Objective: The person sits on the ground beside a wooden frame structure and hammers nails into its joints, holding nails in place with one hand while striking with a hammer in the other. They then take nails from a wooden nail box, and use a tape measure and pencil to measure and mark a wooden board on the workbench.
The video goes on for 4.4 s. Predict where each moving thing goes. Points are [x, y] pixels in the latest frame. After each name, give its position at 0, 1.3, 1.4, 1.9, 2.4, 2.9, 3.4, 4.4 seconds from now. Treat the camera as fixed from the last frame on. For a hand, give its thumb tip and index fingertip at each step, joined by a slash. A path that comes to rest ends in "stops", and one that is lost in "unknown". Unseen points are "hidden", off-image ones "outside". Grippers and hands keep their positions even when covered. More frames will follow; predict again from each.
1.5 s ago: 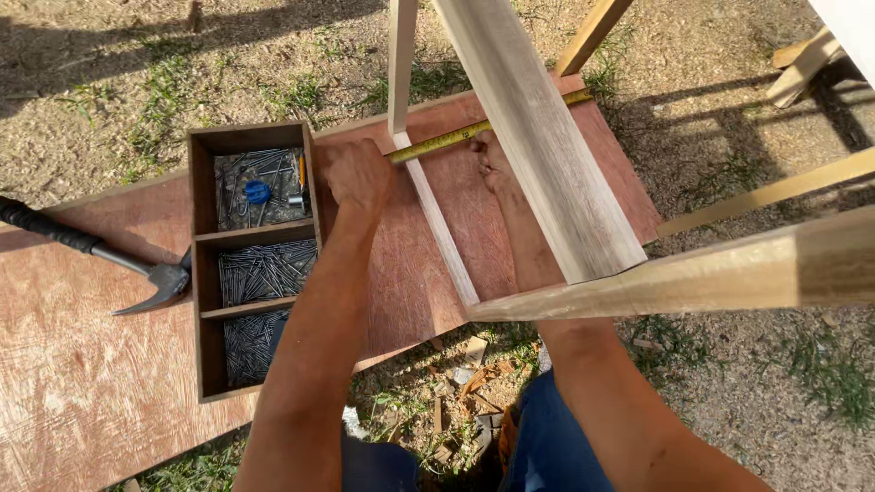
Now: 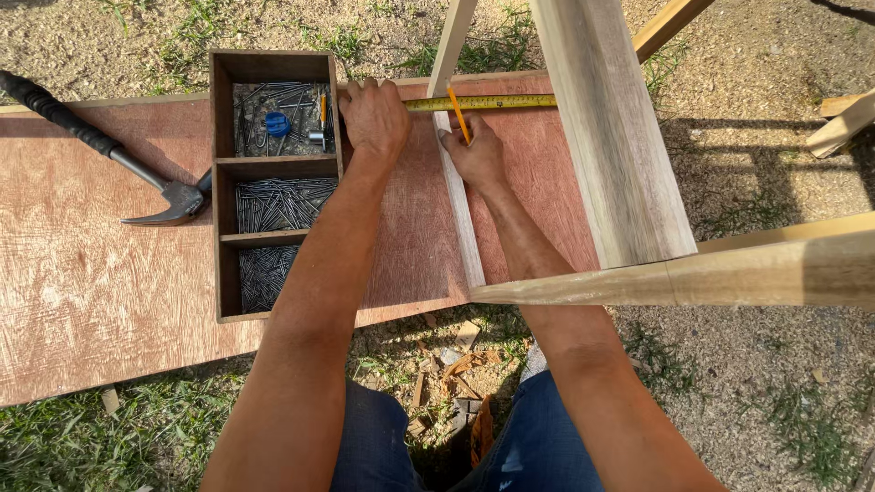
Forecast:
tape measure with yellow blade: [414, 105] [414, 110] [415, 111] [422, 124] stops
orange pencil: [459, 115] [487, 100] [476, 104] [478, 139] [531, 135] [504, 124] [531, 126] [493, 78]
left hand: [393, 104]/[386, 107] [393, 109]/[383, 108] [396, 113]/[385, 108] [409, 123]/[390, 118] [395, 119]/[387, 117] [398, 122]/[391, 121] stops
right hand: [446, 135]/[456, 126] [489, 116]/[484, 122] [481, 123]/[479, 124] [477, 143]/[480, 146] [545, 108]/[527, 116] [524, 116]/[510, 128] [531, 107]/[518, 121] [486, 99]/[484, 108]

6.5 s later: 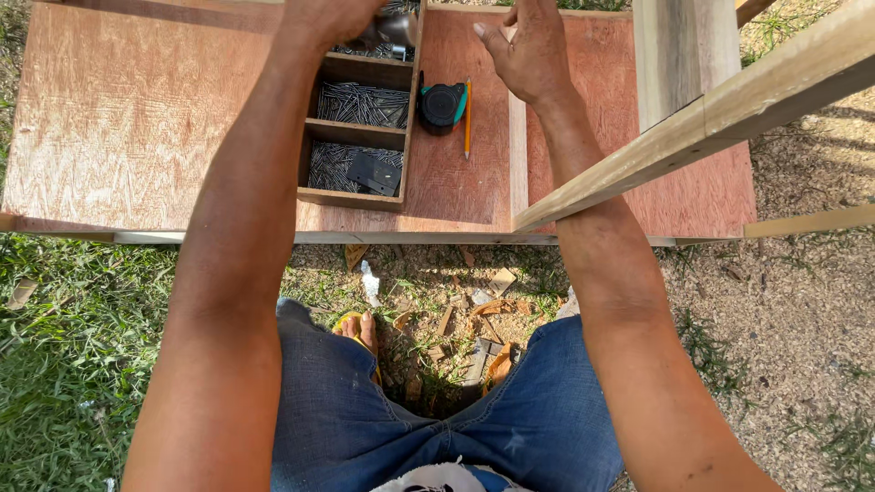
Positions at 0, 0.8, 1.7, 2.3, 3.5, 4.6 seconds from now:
tape measure with yellow blade: [440, 105] [440, 105] [499, 120] [490, 64] [592, 57] [538, 176]
claw hammer with black grip: hidden [545, 76] [592, 121] [643, 112] [637, 105] [602, 151]
right hand: [481, 31]/outside [550, 95]/[562, 73] [566, 85]/[574, 93] [615, 73]/[611, 94] [609, 88]/[610, 110] [569, 112]/[578, 129]

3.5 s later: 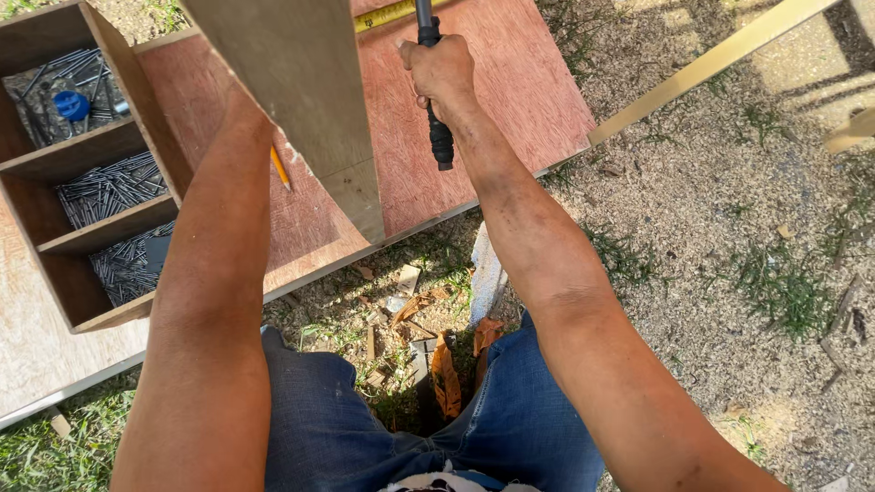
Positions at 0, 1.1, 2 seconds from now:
tape measure with yellow blade: [372, 19] [374, 166] [392, 185]
claw hammer with black grip: [431, 55] [418, 113] [444, 137]
left hand: [299, 49]/[261, 46] [341, 185]/[307, 178] [341, 204]/[315, 197]
right hand: [402, 45]/[415, 67] [372, 87]/[393, 100] [393, 92]/[401, 107]

